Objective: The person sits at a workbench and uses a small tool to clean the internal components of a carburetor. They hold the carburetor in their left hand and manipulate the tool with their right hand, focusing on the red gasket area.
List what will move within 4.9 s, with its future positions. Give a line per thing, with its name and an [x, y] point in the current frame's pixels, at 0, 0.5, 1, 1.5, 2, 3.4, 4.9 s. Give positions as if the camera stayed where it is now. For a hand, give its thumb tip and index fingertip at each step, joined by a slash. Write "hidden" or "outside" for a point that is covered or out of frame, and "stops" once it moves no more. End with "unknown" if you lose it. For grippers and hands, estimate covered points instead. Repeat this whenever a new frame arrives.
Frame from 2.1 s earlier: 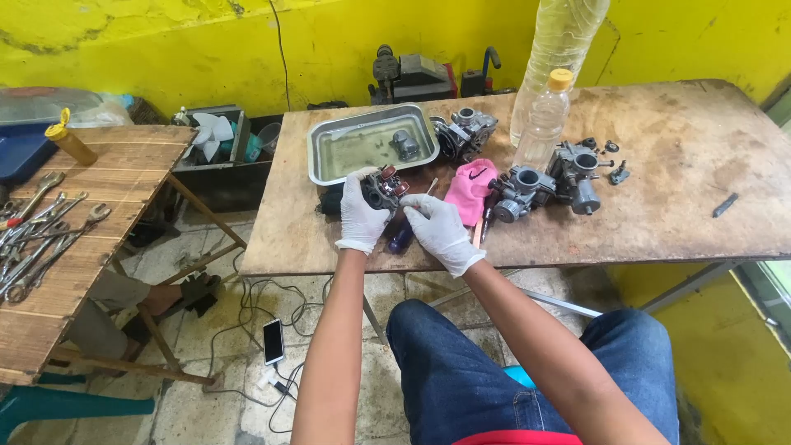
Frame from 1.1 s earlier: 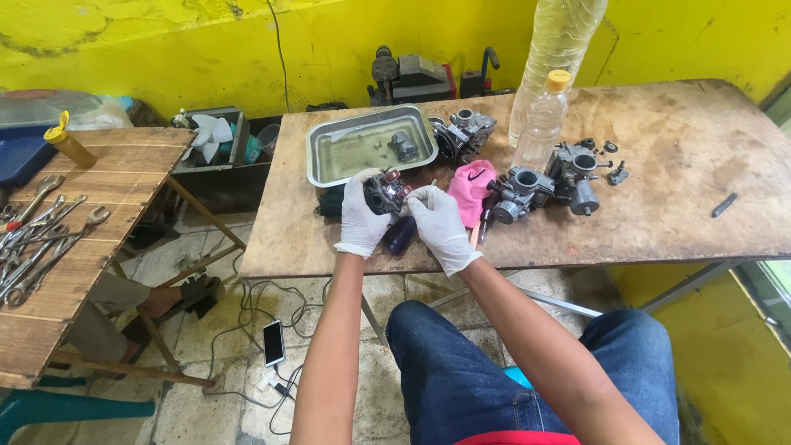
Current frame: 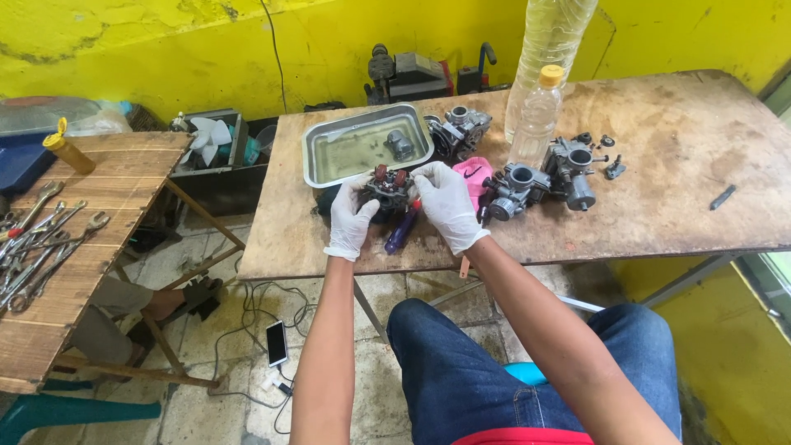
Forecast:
small thin cleaning tool: hidden hidden hidden [445, 187] [441, 169] [438, 170] [432, 164]
left hand: [379, 199]/[368, 178] [403, 213]/[375, 195] [404, 212]/[378, 181] stops
right hand: [413, 178]/[408, 175] [424, 170]/[421, 168] [444, 175]/[436, 157] [447, 182]/[434, 155] [437, 163]/[431, 161] [418, 179]/[414, 174] [417, 177]/[416, 174]

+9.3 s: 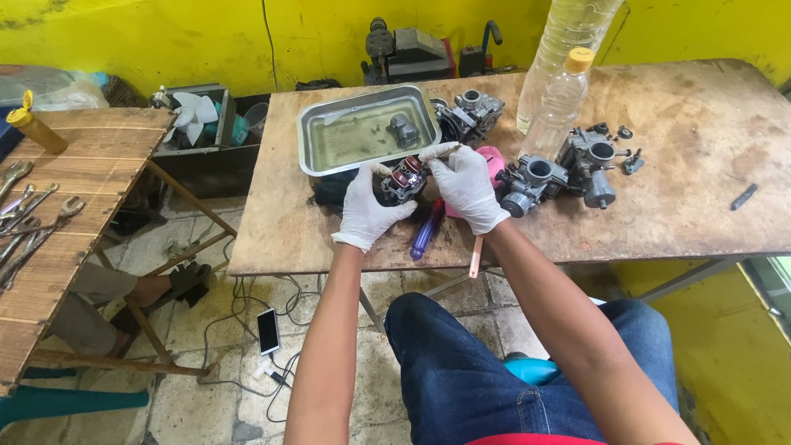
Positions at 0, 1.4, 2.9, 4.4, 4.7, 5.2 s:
left hand: [413, 204]/[386, 172] [408, 202]/[395, 158] stops

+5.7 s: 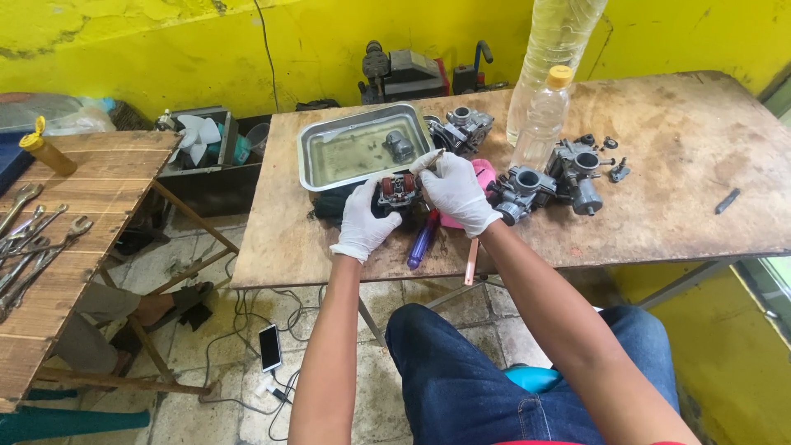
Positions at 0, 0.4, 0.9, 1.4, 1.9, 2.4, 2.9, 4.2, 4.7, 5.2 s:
small thin cleaning tool: [433, 162] [434, 162] [434, 161] [434, 161] [435, 164] [436, 168] [432, 163] [432, 167] [438, 181] [433, 190]
right hand: [418, 172]/[413, 172] [418, 174]/[413, 172] [421, 163]/[415, 169] [416, 170]/[412, 175] [417, 172]/[415, 179] [417, 172]/[418, 179] [416, 171]/[413, 174] [418, 176]/[413, 177] [423, 193]/[420, 187] [421, 190]/[411, 187]

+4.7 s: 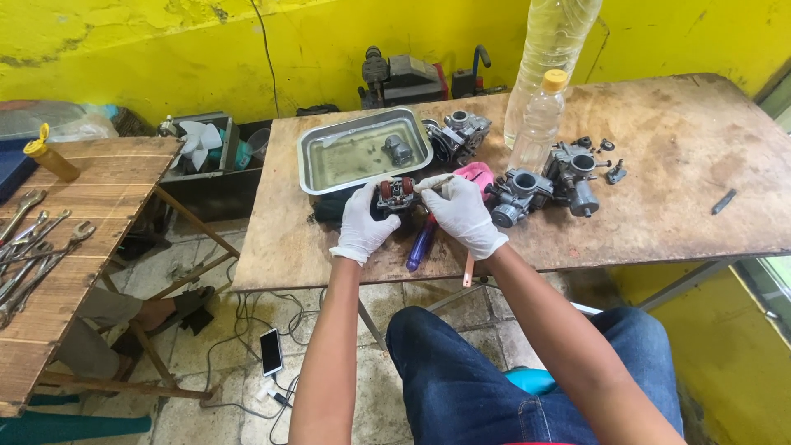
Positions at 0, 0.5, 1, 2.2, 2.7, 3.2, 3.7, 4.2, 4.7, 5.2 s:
small thin cleaning tool: [436, 184] [431, 193] [441, 184] [446, 186] [453, 178] [446, 175] [447, 172] [430, 170] [421, 175] [425, 174]
right hand: [422, 196]/[419, 190] [419, 193]/[410, 191] [437, 177]/[423, 181] [439, 196]/[431, 192] [434, 182]/[426, 172] [424, 184]/[422, 180] [423, 181]/[423, 174] [421, 184]/[416, 174] [416, 190]/[412, 182] [418, 186]/[414, 180]

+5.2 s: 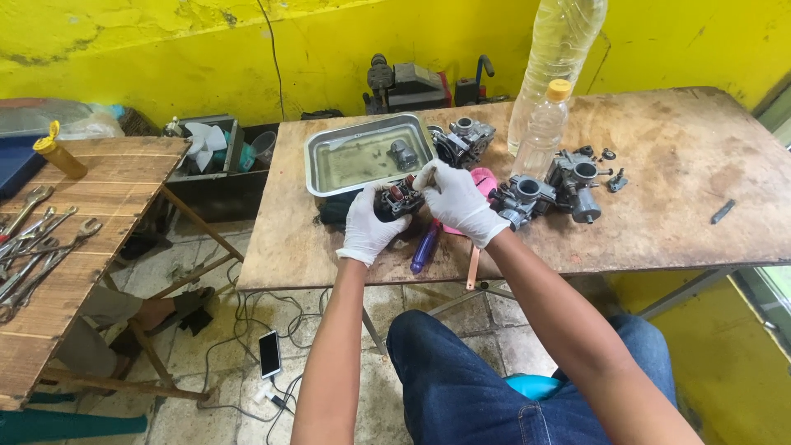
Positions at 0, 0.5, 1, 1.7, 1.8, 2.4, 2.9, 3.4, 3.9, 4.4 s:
small thin cleaning tool: [430, 178] [437, 168] [435, 168] [433, 170] [433, 170] [431, 173] [445, 150] [442, 145] [438, 139] [437, 165]
right hand: [423, 190]/[420, 184] [428, 186]/[421, 177] [431, 183]/[423, 176] [425, 185]/[418, 180] [426, 183]/[420, 176] [426, 189]/[420, 183] [437, 160]/[430, 155] [417, 156]/[420, 154] [422, 154]/[415, 150] [426, 179]/[422, 168]

